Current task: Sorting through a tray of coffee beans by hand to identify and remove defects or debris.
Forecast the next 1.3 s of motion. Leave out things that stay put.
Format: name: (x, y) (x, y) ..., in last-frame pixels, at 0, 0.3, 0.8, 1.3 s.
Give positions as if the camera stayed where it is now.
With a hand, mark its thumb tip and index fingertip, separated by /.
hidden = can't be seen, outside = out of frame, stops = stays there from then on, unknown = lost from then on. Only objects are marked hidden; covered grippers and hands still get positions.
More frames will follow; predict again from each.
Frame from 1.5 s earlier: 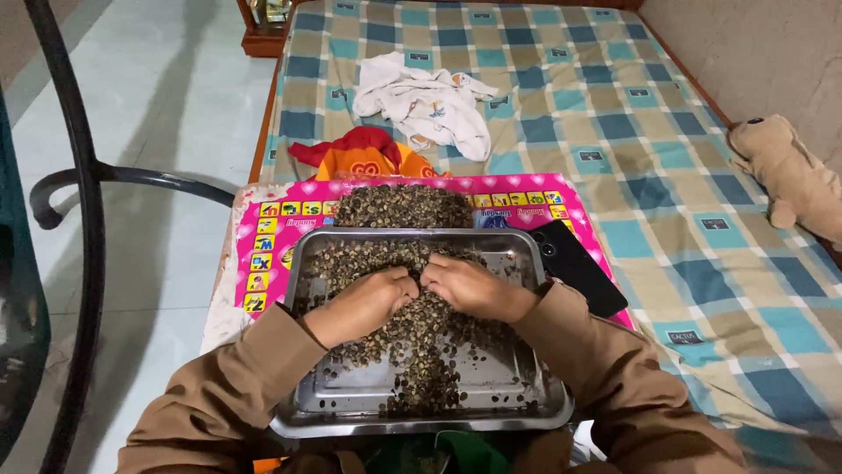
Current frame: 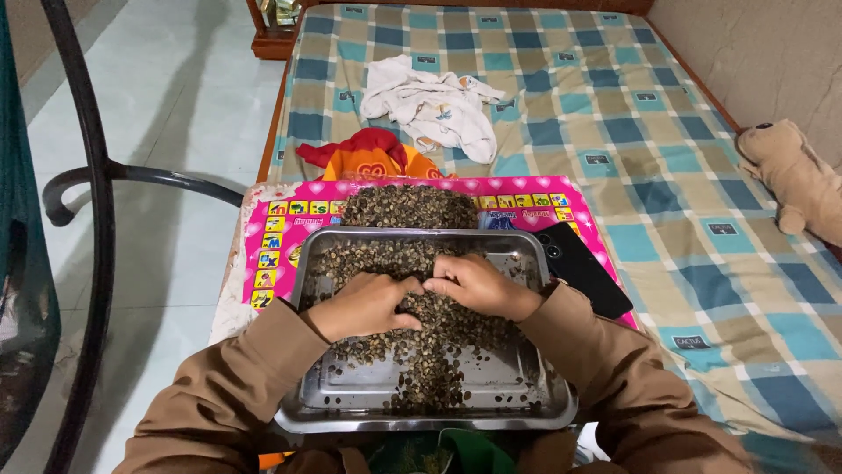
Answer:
left hand: (417, 315)/(412, 297) (415, 291)/(405, 295) stops
right hand: (429, 282)/(445, 287) (438, 282)/(445, 280) (442, 269)/(441, 270) (449, 273)/(436, 276)

